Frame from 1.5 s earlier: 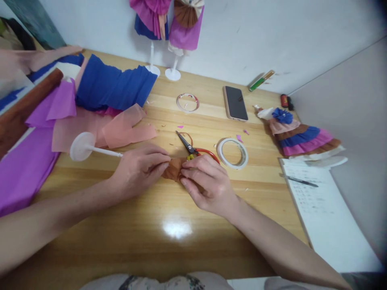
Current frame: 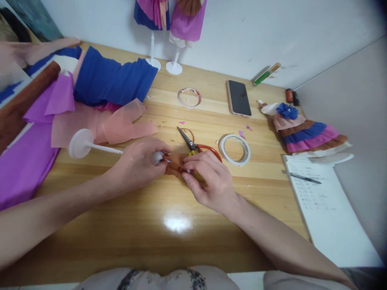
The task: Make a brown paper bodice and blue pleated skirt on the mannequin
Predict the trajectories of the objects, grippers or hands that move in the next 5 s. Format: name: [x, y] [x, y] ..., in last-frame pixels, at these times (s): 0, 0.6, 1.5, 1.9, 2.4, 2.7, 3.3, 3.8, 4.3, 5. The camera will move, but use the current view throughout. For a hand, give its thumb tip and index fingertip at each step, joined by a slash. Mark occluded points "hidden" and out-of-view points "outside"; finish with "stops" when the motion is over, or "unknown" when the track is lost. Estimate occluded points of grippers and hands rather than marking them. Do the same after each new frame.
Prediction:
left hand: [161, 159]/[169, 154] [164, 154]/[167, 162] [161, 156]/[172, 154] [161, 156]/[168, 160] [161, 158]/[166, 164] stops
right hand: [186, 173]/[183, 171] [177, 185]/[174, 166] [179, 183]/[174, 166] [180, 182]/[174, 166] [180, 181]/[175, 168] [182, 181]/[177, 170] [189, 167]/[184, 159] [188, 165]/[186, 168] [190, 168]/[187, 159] [191, 172]/[188, 173]

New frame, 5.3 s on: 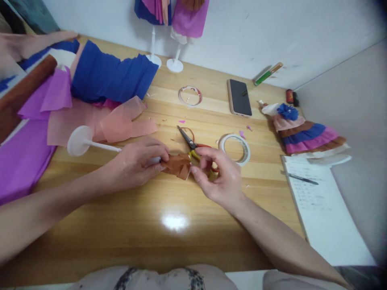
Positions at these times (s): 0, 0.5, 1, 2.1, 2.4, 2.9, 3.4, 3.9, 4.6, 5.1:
white miniature mannequin on a stand: [119, 150] [119, 150] [118, 149] [112, 145] [117, 147] [119, 147] [119, 147] [120, 148] [113, 142] [110, 141]
brown paper bodice: [178, 166] [177, 166] [176, 166] [176, 173] [176, 165] [177, 164] [175, 165] [174, 163] [171, 145] [171, 144]
left hand: [161, 162]/[166, 164] [163, 161]/[166, 163] [164, 162]/[166, 164] [160, 166]/[168, 168] [162, 161]/[165, 161] [162, 163]/[165, 162] [161, 164]/[167, 160] [160, 163]/[158, 168] [151, 153]/[156, 156] [150, 153]/[161, 148]
right hand: [195, 165]/[193, 156] [194, 162]/[188, 164] [201, 158]/[193, 153] [193, 165]/[189, 161] [194, 161]/[186, 154] [189, 168]/[183, 160] [188, 168]/[181, 160] [187, 172]/[179, 169] [234, 148]/[228, 148] [236, 158]/[239, 161]

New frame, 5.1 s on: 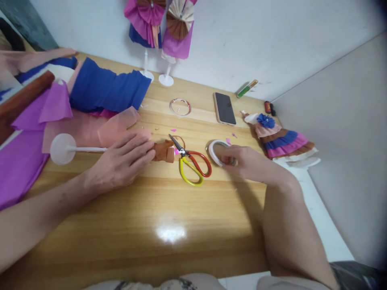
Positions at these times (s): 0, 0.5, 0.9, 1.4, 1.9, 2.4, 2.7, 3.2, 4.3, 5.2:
white miniature mannequin on a stand: [105, 150] [129, 152] stops
white tape roll: [221, 154] [210, 179] [181, 223] [171, 232] [167, 214] [185, 232] [192, 218] [195, 214] [202, 211] [199, 223]
scissors with red and yellow handles: [184, 155] [184, 155] [184, 155] [184, 155] [184, 155] [184, 155] [184, 155] [186, 155] [218, 145] [203, 175]
left hand: [144, 161]/[154, 156] [165, 181]/[177, 178] [176, 194]/[190, 180] [168, 212]/[172, 209] [157, 195]/[158, 213] [160, 192]/[149, 204] [165, 198]/[151, 202] [159, 193]/[149, 194] [157, 196]/[146, 200] [161, 207]/[156, 205]
right hand: [224, 164]/[226, 166] [220, 156]/[208, 164] [188, 187]/[181, 186] [176, 191]/[171, 191] [173, 215]/[158, 188] [187, 199]/[175, 187] [199, 178]/[185, 181] [196, 167]/[194, 161] [234, 147]/[218, 147] [224, 140]/[224, 139]

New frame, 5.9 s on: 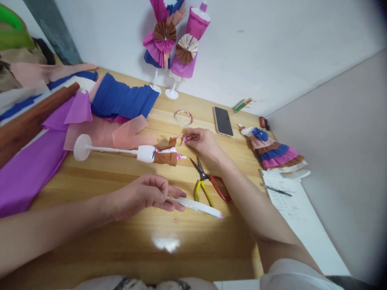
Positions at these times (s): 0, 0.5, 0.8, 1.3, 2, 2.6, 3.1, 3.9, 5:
small pink and brown paper scraps: [184, 139] [183, 132] [183, 127] [186, 145] [197, 145] [197, 146] [201, 144] [209, 141] [209, 155]
right hand: [186, 142]/[182, 135] [176, 139]/[168, 144] [185, 135]/[182, 135] [186, 145]/[186, 144] [200, 142]/[196, 145] [199, 147]/[195, 147] [198, 144]/[194, 145] [208, 142]/[216, 146] [209, 154]/[210, 159]

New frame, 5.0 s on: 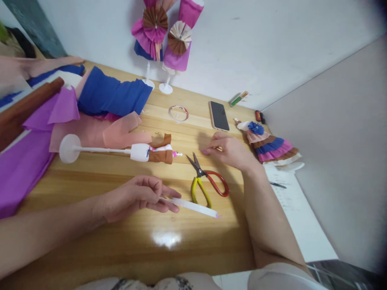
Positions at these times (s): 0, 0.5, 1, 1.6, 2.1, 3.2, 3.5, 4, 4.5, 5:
white tape roll: [195, 208] [195, 208] [195, 208] [194, 202] [192, 193] [192, 184] [189, 177] [191, 175] [195, 179] [194, 182]
scissors with red and yellow handles: [200, 173] [200, 173] [200, 173] [200, 173] [200, 173] [205, 186] [239, 194] [200, 224] [192, 212] [187, 213]
left hand: [163, 202]/[156, 200] [162, 201]/[156, 201] [163, 201]/[156, 200] [159, 198]/[155, 197] [160, 191]/[153, 193] [159, 188]/[150, 191] [159, 188]/[148, 190] [164, 193]/[154, 197] [163, 199]/[154, 201] [166, 201]/[154, 202]
right hand: [205, 150]/[206, 155] [209, 155]/[205, 154] [208, 149]/[203, 152] [214, 147]/[212, 149] unknown

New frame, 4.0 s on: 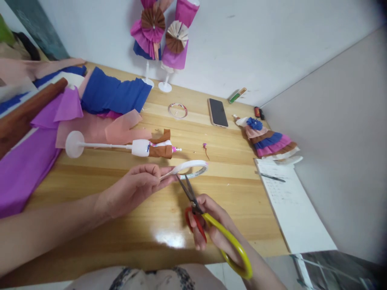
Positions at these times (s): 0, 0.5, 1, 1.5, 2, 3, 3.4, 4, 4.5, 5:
white tape roll: [190, 169] [194, 173] [193, 176] [187, 170] [197, 184] [225, 168] stops
scissors with red and yellow handles: [198, 211] [190, 200] [186, 202] [204, 216] [201, 207] stops
short strip of white tape: hidden hidden [167, 181] [166, 180] [170, 193] [168, 177] [167, 172] [156, 145] [159, 146] [162, 145]
left hand: [164, 183]/[154, 186] [163, 189]/[155, 190] [166, 190]/[155, 191] [162, 182]/[155, 185] [165, 198]/[158, 200] [164, 181]/[156, 185] [161, 174]/[155, 180] [140, 146]/[141, 153] [146, 157]/[152, 157] [149, 154]/[156, 148]
right hand: [205, 215]/[193, 211] [196, 216]/[186, 202] [184, 210]/[182, 207] [216, 224]/[200, 207] [219, 191]/[217, 182] [194, 185]/[191, 179] [172, 170]/[180, 176] [168, 146]/[168, 152] stops

